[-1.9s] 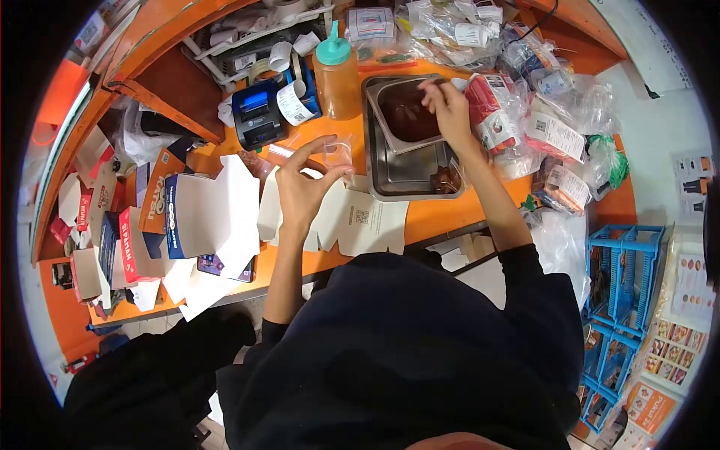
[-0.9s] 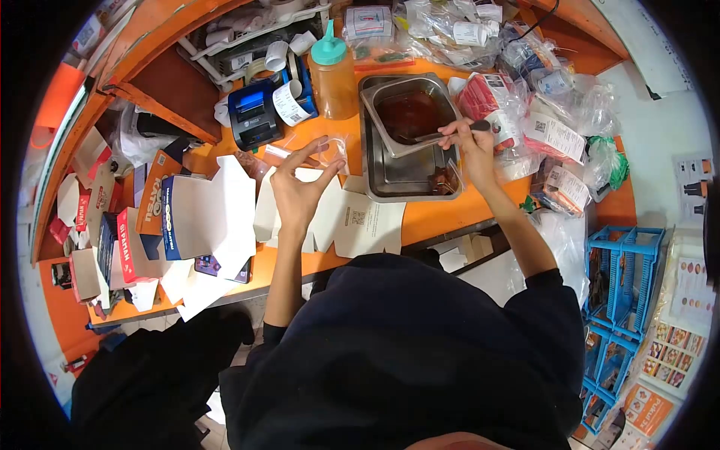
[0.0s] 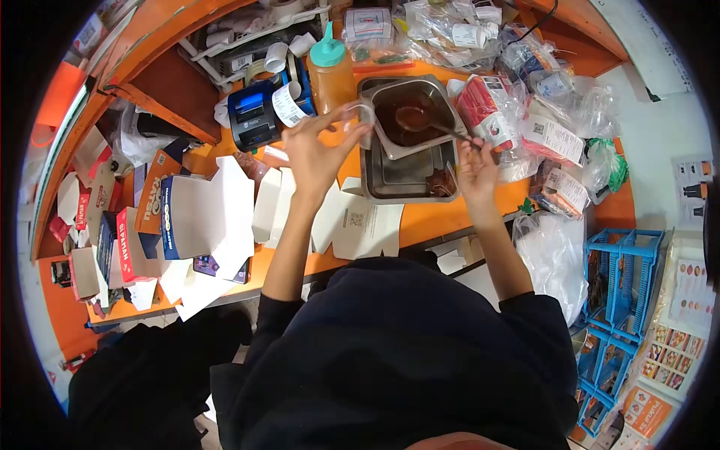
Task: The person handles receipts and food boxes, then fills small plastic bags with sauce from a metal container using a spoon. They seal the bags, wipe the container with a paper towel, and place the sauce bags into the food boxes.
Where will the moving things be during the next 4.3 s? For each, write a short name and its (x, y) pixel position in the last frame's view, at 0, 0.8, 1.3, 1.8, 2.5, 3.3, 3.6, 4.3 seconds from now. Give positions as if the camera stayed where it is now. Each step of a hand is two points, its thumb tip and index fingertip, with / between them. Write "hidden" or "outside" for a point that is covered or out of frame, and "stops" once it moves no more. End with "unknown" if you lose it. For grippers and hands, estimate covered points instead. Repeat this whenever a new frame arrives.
long dark-handled spoon: (443, 128) (473, 76) (482, 81) (458, 108) (484, 82) hidden hidden (392, 143)
small clear zip bag: (358, 119) (411, 98) (408, 97) (405, 96) (397, 100) (436, 164) (443, 199) (441, 195)
small clear zip bag: hidden hidden hidden hidden hidden (326, 191) (326, 191) (332, 164)
left hand: (367, 132)/(346, 110) (423, 100)/(404, 85) (421, 102)/(400, 85) (418, 101)/(397, 84) (406, 106)/(384, 86) (419, 155)/(419, 146) (437, 196)/(441, 184) (327, 152)/(334, 163)
right hand: (491, 145)/(477, 143) (532, 88)/(512, 86) (533, 88)/(510, 85) (473, 140)/(473, 121) (532, 90)/(513, 88) (454, 162)/(458, 158) (451, 194)/(455, 192) (446, 192)/(454, 194)

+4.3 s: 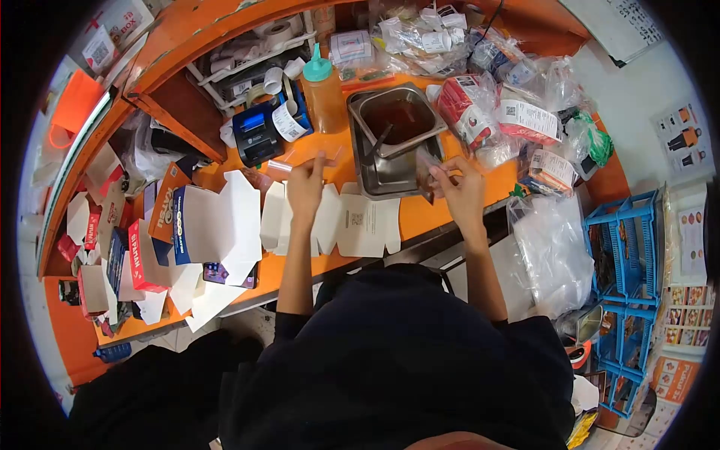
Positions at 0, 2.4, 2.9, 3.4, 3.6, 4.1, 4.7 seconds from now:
small clear zip bag: (328, 159) hidden hidden hidden (295, 166) (354, 162) (376, 152)

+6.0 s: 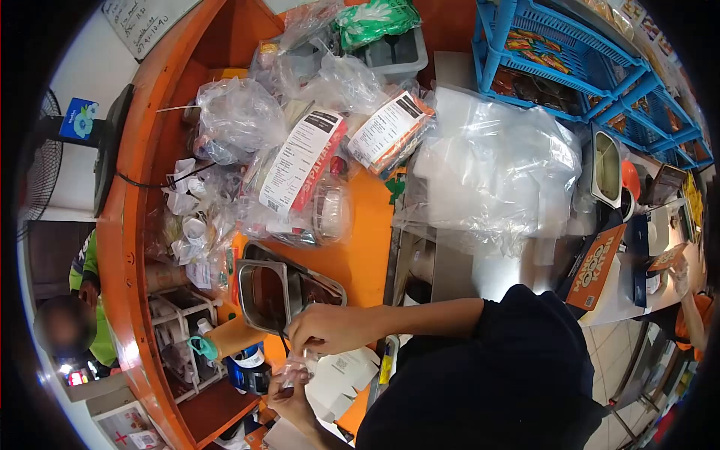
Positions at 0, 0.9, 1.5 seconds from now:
small clear zip bag: (296, 370) (284, 356) (292, 369)
left hand: (301, 372)/(289, 366) (303, 344)/(278, 338) (309, 361)/(284, 351)
right hand: (312, 358)/(303, 358) (316, 270)/(310, 263) (360, 129)/(367, 108)

